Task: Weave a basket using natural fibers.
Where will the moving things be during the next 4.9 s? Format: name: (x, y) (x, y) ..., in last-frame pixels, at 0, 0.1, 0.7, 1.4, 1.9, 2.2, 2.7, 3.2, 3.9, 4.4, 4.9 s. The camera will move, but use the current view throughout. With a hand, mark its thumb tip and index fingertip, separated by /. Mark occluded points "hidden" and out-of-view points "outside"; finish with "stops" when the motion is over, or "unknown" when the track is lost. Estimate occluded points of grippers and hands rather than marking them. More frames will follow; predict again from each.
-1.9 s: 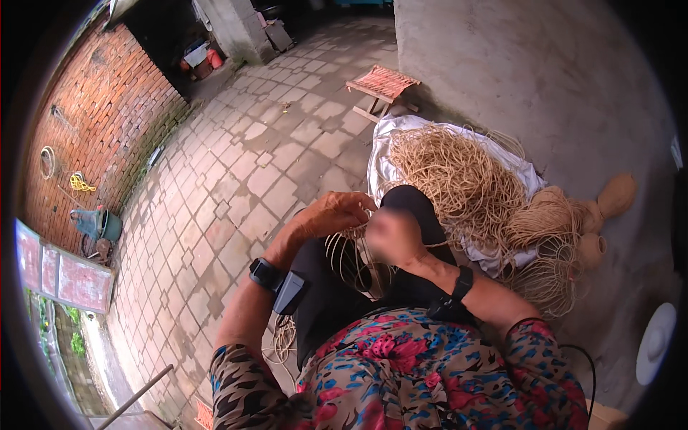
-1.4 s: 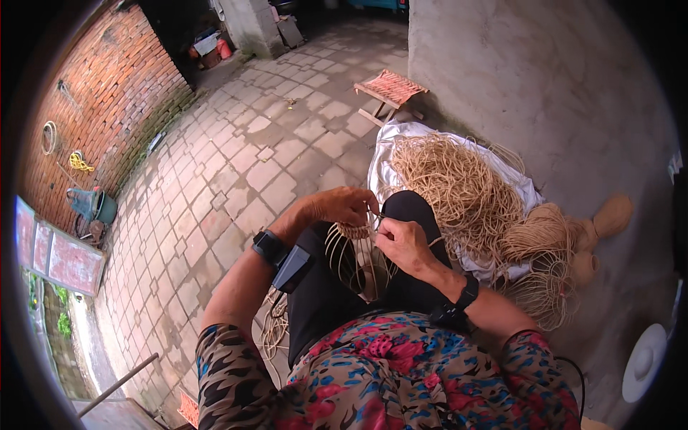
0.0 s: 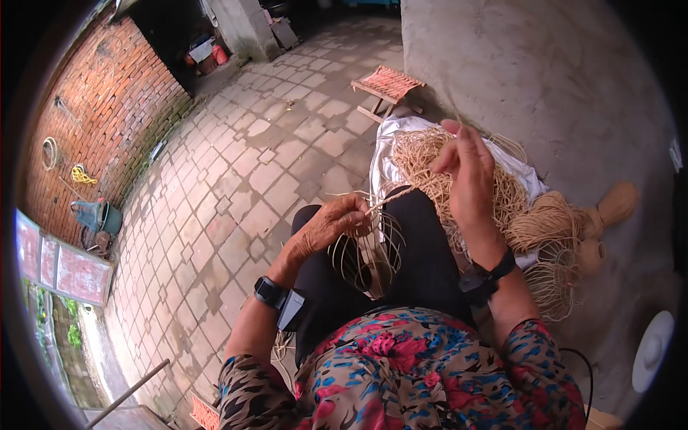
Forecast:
twisted fiber weaving strand: (402, 193) (408, 191) (385, 231) (369, 225) (393, 244) (378, 263) (383, 260) (403, 239) (380, 238) (383, 254) (415, 236)
left hand: (364, 214)/(363, 219) (363, 214)/(364, 220) (360, 233)/(354, 227) (363, 230)/(358, 225) (368, 226)/(376, 211) (368, 226)/(377, 214) (377, 207)/(382, 209) (374, 204)/(379, 208) (359, 234)/(357, 222) stops
right hand: (465, 130)/(443, 127) (477, 131)/(454, 129) (402, 237)/(410, 240) (380, 237)/(385, 236) (398, 220)/(399, 227) (383, 254)/(386, 239) (423, 237)/(434, 231) (423, 240)/(434, 240) (385, 257)/(393, 250) (395, 273)/(396, 275) (447, 233)/(449, 233)

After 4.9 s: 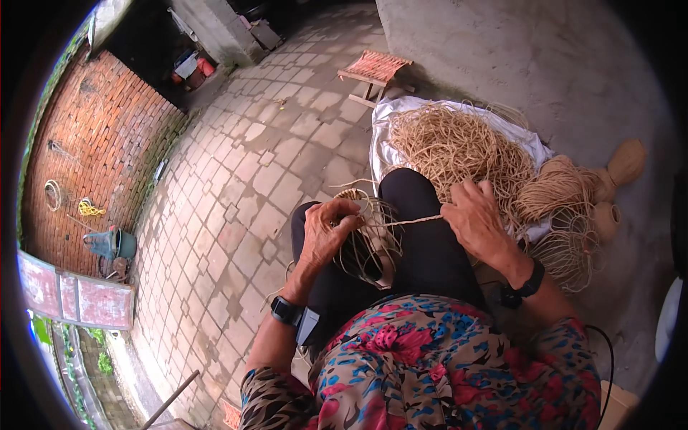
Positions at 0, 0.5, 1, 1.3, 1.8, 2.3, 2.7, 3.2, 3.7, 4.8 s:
twisted fiber weaving strand: (415, 220) (416, 204) (380, 220) (394, 258) (394, 261) (399, 267) (398, 267) (350, 175) (339, 141) (387, 203)
left hand: (356, 221)/(356, 213) (358, 219)/(353, 215) (360, 222)/(350, 214) (362, 222)/(355, 217) (362, 223)/(355, 217) (366, 219)/(370, 203) (358, 213)/(374, 204) (340, 160)/(343, 141) (365, 232)/(361, 218) (357, 202)/(353, 211)
right hand: (447, 214)/(450, 213) (487, 152)/(465, 142) (391, 228)/(396, 228) (392, 236)/(398, 235) (393, 239)/(398, 240) (379, 236)/(385, 233) (376, 230)/(383, 230) (353, 199)/(359, 195) (319, 104)/(320, 132) (404, 200)/(409, 190)

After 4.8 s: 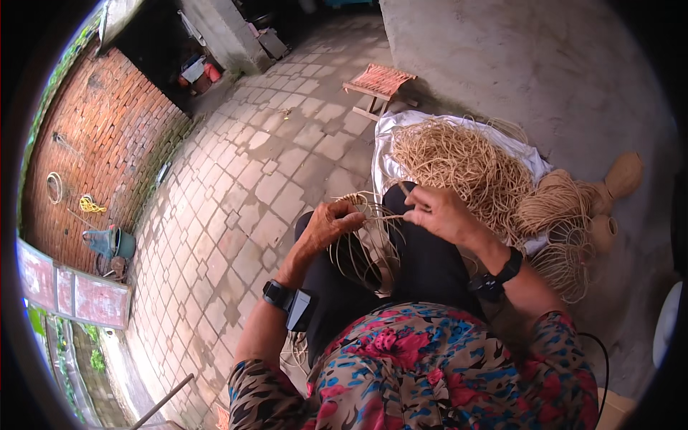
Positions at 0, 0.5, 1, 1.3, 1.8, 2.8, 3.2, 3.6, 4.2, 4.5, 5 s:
twisted fiber weaving strand: (391, 217) (375, 196) (381, 184) (375, 221) (369, 231) (334, 194) (401, 201) (388, 194) (375, 217) (371, 225) (411, 277)
left hand: (362, 216)/(358, 224) (364, 222)/(357, 217) (362, 220)/(362, 209) (362, 205)/(367, 205) (359, 226)/(365, 207) (333, 206)/(330, 191) (366, 220)/(359, 217) (367, 219)/(360, 212) (369, 206)/(369, 205) (365, 205)/(367, 198) (362, 223)/(362, 208)
right hand: (408, 214)/(413, 205) (386, 199)/(389, 197) (390, 187)/(395, 178) (386, 239)/(386, 231) (375, 237)/(381, 243) (350, 226)/(356, 217) (413, 198)/(407, 219) (405, 178)/(399, 181) (382, 238)/(377, 224) (374, 235)/(373, 226) (373, 243)/(376, 254)

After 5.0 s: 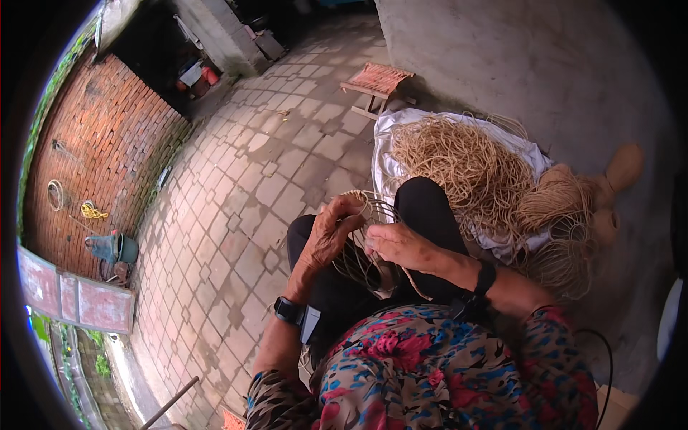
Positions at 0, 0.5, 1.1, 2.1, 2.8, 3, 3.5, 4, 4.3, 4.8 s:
twisted fiber weaving strand: (409, 275) (378, 209) (356, 212) (374, 222) (374, 220) (368, 228) (374, 209) (349, 218) (372, 238) (363, 209)
left hand: (357, 222)/(357, 206) (357, 226)/(354, 205) (344, 217)/(340, 199) (359, 215)/(364, 204) (362, 230)/(367, 205) (366, 234)/(366, 206) (358, 217)/(351, 198) (337, 222)/(333, 197) (353, 219)/(350, 219) (354, 222)/(348, 220)
right hand: (369, 241)/(373, 252) (389, 210)/(396, 209) (368, 229)/(368, 224) (385, 229)/(385, 220) (381, 226)/(384, 232) (370, 234)/(372, 239) (381, 212)/(387, 210) (359, 223)/(352, 212) (382, 243)/(384, 236) (371, 206)/(376, 202)

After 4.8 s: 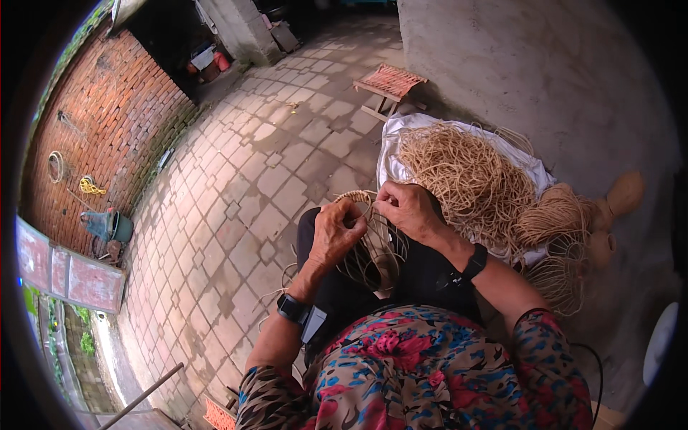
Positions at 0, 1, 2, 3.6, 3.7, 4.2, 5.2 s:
twisted fiber weaving strand: (370, 207) (361, 219) (371, 196) (375, 214) (375, 214) (369, 229) (351, 207)
left hand: (361, 220)/(354, 218) (364, 212)/(362, 208) (356, 218)/(349, 197) (360, 218)/(352, 216) (360, 217)/(351, 215) (361, 211)/(357, 211) (349, 216)/(345, 204)
right hand: (379, 205)/(384, 202) (369, 236)/(368, 224) (377, 197)/(375, 187) (392, 222)/(389, 214) (392, 224)/(388, 216) (380, 246)/(383, 234) (359, 210)/(361, 207)

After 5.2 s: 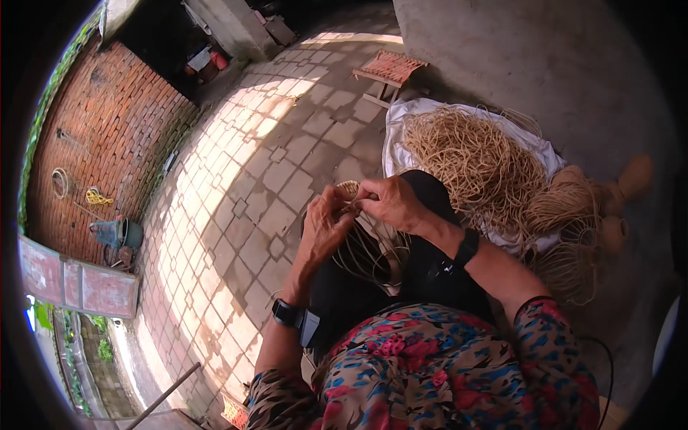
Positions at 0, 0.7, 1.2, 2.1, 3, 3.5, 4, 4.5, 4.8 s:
unfinished ribbed basket frame: (371, 241) (369, 233) (371, 228) (365, 226) (363, 227) (367, 225) (370, 227) (358, 229) (358, 229)
left hand: (351, 212)/(346, 200) (347, 207)/(349, 204) (340, 210)/(338, 211) (336, 201)/(329, 214) (334, 198)/(327, 213) (338, 199)/(330, 212) (343, 202)/(332, 215) (329, 204)/(318, 223) (326, 205)/(316, 220)
right hand: (362, 205)/(363, 201) (399, 196)/(400, 198) unknown

